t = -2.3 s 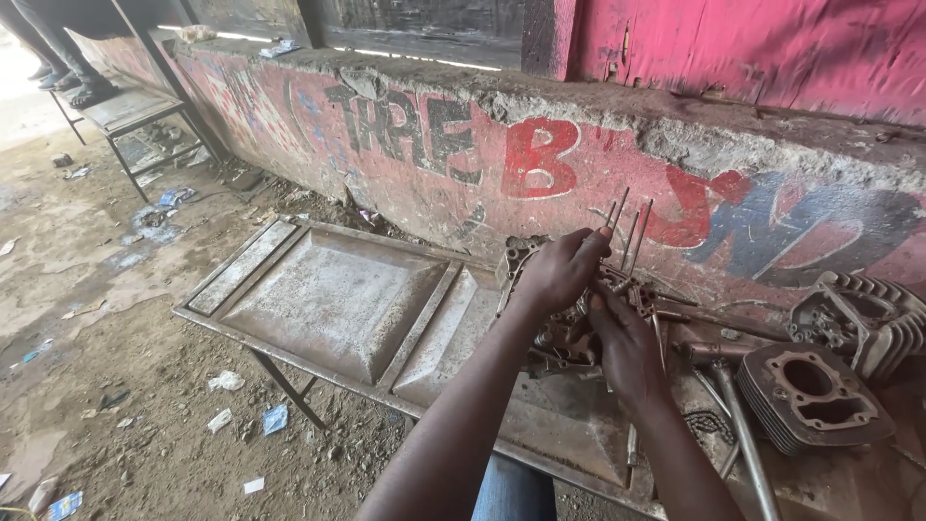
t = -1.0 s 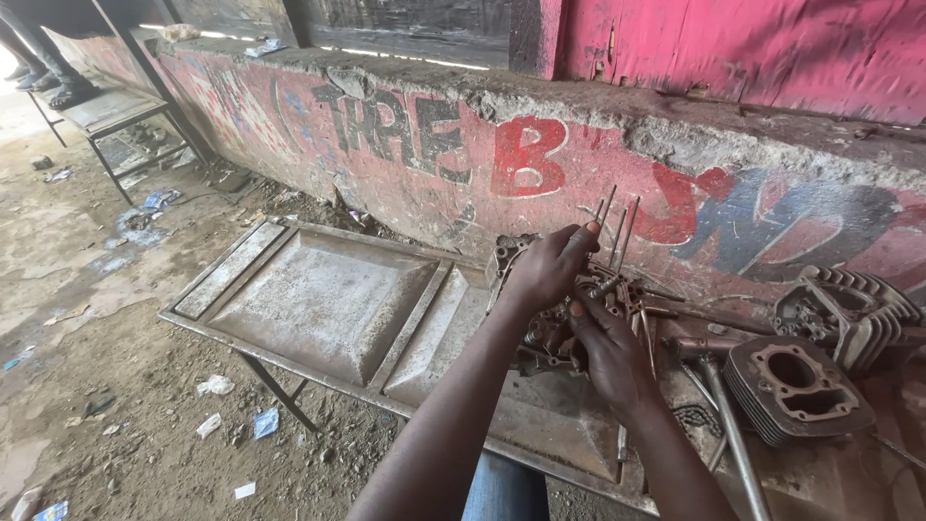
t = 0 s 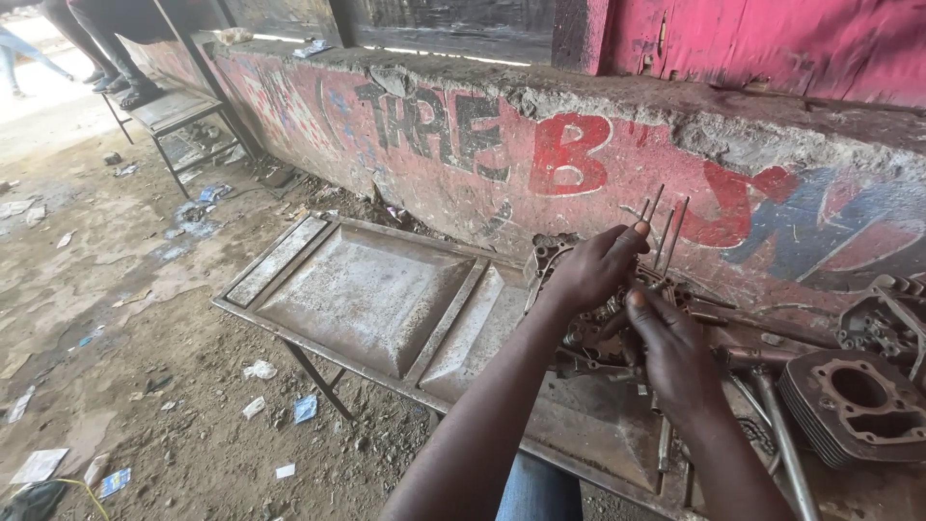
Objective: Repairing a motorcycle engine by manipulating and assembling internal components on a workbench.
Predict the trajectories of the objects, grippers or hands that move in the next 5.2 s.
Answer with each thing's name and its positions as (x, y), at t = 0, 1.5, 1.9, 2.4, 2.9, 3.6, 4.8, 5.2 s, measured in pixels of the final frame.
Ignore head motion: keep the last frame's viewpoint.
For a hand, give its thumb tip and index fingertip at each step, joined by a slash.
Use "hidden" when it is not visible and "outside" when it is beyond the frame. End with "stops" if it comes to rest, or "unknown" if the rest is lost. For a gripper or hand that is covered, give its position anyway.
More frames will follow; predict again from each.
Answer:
left hand: (644, 225)/(648, 251) (654, 231)/(652, 260) (652, 230)/(648, 261) (645, 226)/(650, 263) (644, 227)/(644, 264) (651, 232)/(647, 269) (646, 233)/(645, 266) (648, 230)/(669, 235)
right hand: (638, 287)/(611, 278) (631, 289)/(605, 301) (629, 301)/(609, 296) (644, 302)/(626, 287) (645, 300)/(627, 283) (646, 288)/(631, 278) (671, 317)/(643, 310) (702, 375)/(703, 341)

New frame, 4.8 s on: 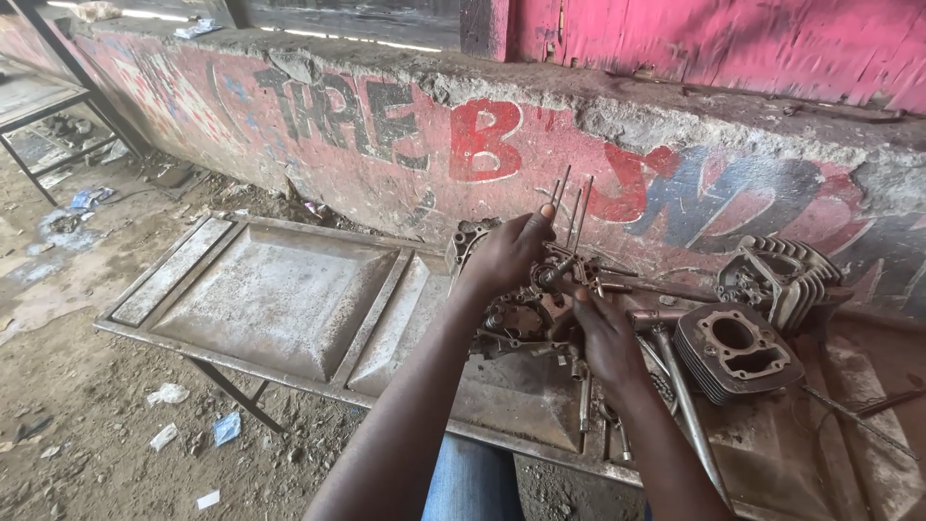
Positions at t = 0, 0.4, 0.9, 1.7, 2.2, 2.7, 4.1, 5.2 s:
dark triangular metal oil pump: hidden (547, 243) (546, 265) (543, 293) (549, 286) hidden hidden hidden
left hand: (551, 210)/(555, 242) (547, 205)/(570, 210) (540, 236)/(555, 258) (578, 239)/(576, 268) (572, 242)/(576, 272) (566, 250)/(567, 278) (572, 240)/(574, 269) (553, 245)/(561, 263)
right hand: (579, 288)/(555, 284) (609, 338)/(608, 307) (585, 352)/(582, 333) (563, 312)/(557, 304) (562, 304)/(554, 301) (564, 307)/(552, 304) (551, 294)/(548, 293) (543, 301)/(547, 274)

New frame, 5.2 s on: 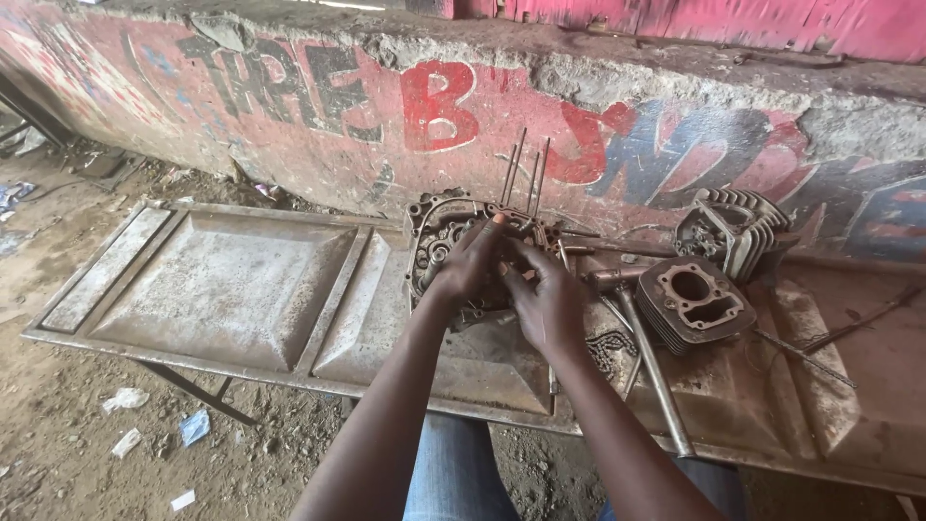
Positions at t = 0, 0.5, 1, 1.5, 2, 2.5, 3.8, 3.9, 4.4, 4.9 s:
right hand: (501, 269)/(503, 241) (500, 276)/(506, 261) (508, 285)/(502, 254) (503, 278)/(496, 246) (509, 288)/(497, 264) (505, 309)/(490, 285) (501, 282)/(493, 265) (503, 296)/(492, 285) (509, 292)/(498, 271) (495, 306)/(484, 284)

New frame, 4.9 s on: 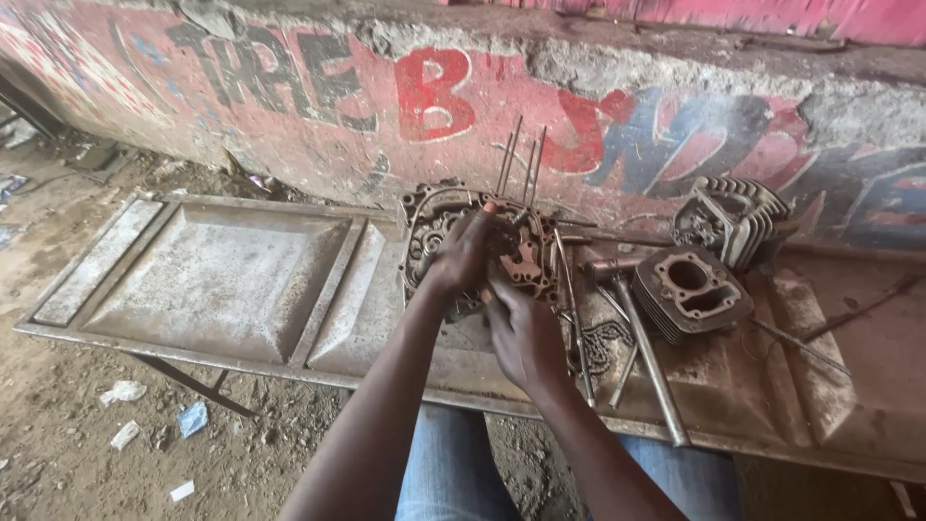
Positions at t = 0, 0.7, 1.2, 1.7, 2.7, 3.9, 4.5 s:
dark triangular metal oil pump: (499, 243) (499, 241) (499, 240) (510, 236) (566, 248) (516, 233) (516, 235)
left hand: (505, 200)/(525, 228) (505, 206)/(521, 231) (506, 200)/(520, 226) (511, 188)/(527, 207) (512, 228)/(522, 232) (528, 258)/(521, 217) (528, 258)/(508, 217)
right hand: (491, 298)/(479, 277) (506, 280)/(497, 254) (502, 277)/(492, 261) (567, 273)/(564, 255) (602, 236)/(579, 239) (540, 260)/(522, 228) (555, 250)/(528, 225)

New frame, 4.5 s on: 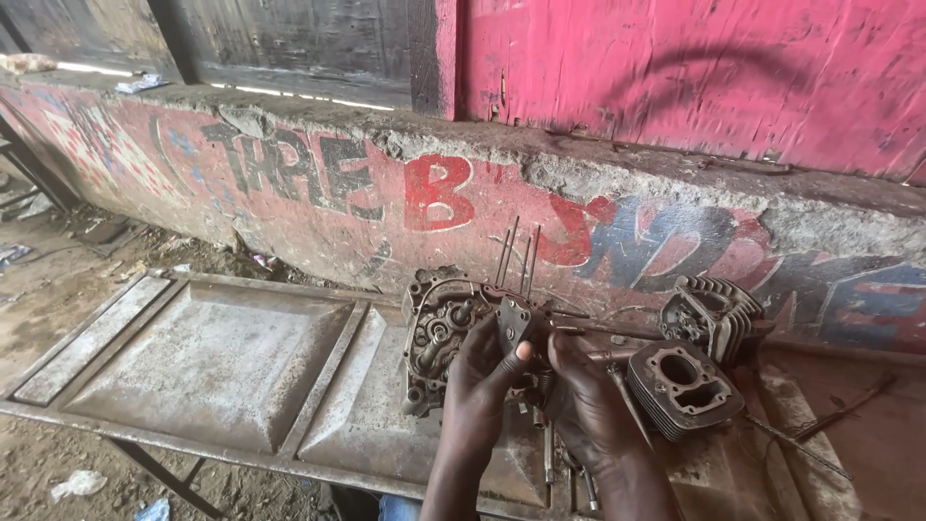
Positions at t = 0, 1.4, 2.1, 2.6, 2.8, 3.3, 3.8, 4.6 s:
dark triangular metal oil pump: (517, 327) (502, 331) (507, 341) (500, 345) (502, 351) (504, 357) stops
thin metal pin with coil spring: hidden (565, 368) (556, 360) (535, 356) (537, 357) (521, 363) (560, 372) (526, 365)
left hand: (528, 349)/(509, 309) (492, 334)/(479, 307) (468, 322)/(502, 308) (473, 331)/(492, 307) (479, 331)/(496, 310) (474, 340)/(495, 316) stops
right hand: (553, 342)/(527, 318) (541, 377)/(527, 353) (533, 357)/(534, 356) (528, 360)/(528, 354) (530, 358)/(528, 350) (529, 368)/(536, 365) (545, 384)/(546, 371) (528, 362)/(537, 380)

